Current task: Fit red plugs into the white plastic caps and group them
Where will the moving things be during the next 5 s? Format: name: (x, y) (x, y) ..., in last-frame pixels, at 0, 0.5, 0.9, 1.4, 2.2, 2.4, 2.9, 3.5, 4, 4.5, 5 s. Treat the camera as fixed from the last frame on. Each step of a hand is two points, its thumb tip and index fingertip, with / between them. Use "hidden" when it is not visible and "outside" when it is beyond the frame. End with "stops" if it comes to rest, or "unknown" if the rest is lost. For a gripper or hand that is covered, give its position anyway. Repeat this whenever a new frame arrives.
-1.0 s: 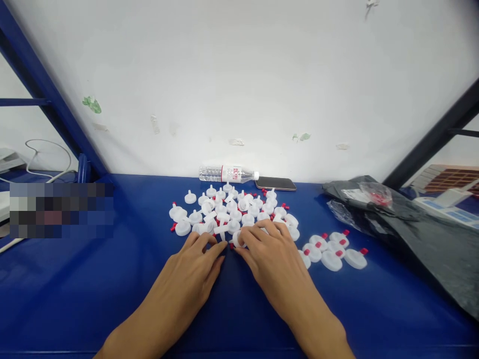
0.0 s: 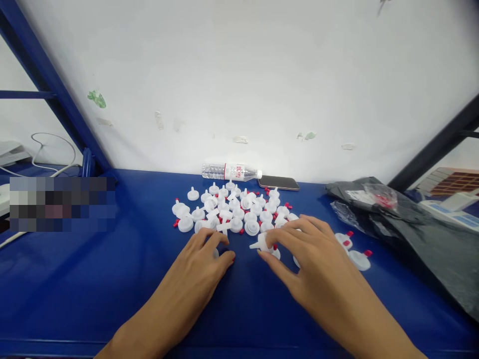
white plastic cap: (263, 242) (255, 251) (248, 260) (245, 283) (243, 279) (243, 279) (243, 279) (243, 279) (248, 254) (257, 251) (257, 251)
white plastic cap: (216, 253) (216, 253) (216, 253) (216, 253) (216, 253) (216, 253) (216, 253) (216, 262) (216, 265) (219, 266) (224, 267)
left hand: (224, 257)/(233, 258) (231, 256)/(241, 254) (228, 257)/(243, 262) (244, 274)/(255, 276) (242, 268)/(248, 252) (218, 246)/(218, 235) (197, 246)/(217, 231) (208, 249)/(216, 253) (203, 250)/(211, 256) (207, 251)/(212, 253) (219, 260)/(227, 267)
right hand: (264, 251)/(266, 252) (253, 259)/(248, 238) (241, 277)/(241, 253) (291, 226)/(283, 217) (287, 232)/(280, 225) (285, 232)/(278, 226) (284, 227)/(279, 221) (255, 252)/(246, 246) (250, 255)/(238, 253) (223, 272)/(223, 272) (225, 274)/(225, 271)

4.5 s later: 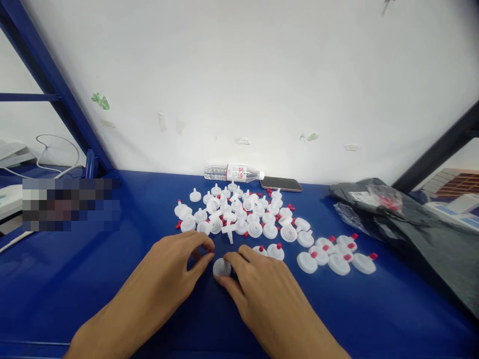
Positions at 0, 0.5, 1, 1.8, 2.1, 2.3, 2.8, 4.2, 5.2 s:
white plastic cap: (222, 268) (227, 269) (225, 271) (235, 264) stops
small red plug: (216, 258) (220, 260) (224, 262) (234, 255) stops
white plastic cap: (302, 225) (302, 225) (302, 225) (302, 222) (303, 219) (306, 218) (307, 214) (238, 251) (202, 252)
left hand: (209, 253)/(215, 255) (222, 262)/(230, 269) (226, 262)/(231, 264) (231, 252)/(242, 234) (232, 253)/(241, 233) (231, 253)/(241, 233) (230, 254)/(242, 236) (221, 256)/(227, 251) (210, 242)/(206, 246)
right hand: (226, 274)/(226, 274) (228, 276)/(228, 273) (236, 279)/(234, 258) (302, 221)/(300, 234) (311, 218)/(302, 218) (311, 219)/(302, 215) (310, 216)/(300, 215) (236, 278)/(231, 236) (311, 232)/(305, 233)

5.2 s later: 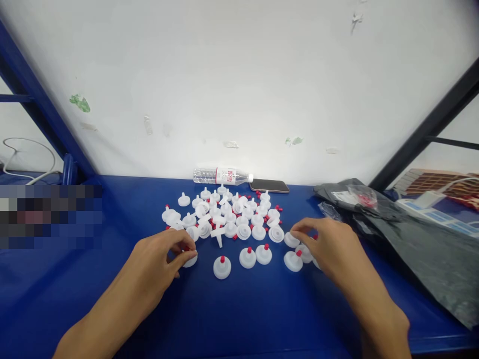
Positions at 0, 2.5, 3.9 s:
left hand: (198, 247)/(195, 252) (249, 314)/(243, 311) (253, 349)/(250, 285)
right hand: (297, 232)/(292, 234) (294, 229)/(293, 229) (241, 318)/(234, 313)

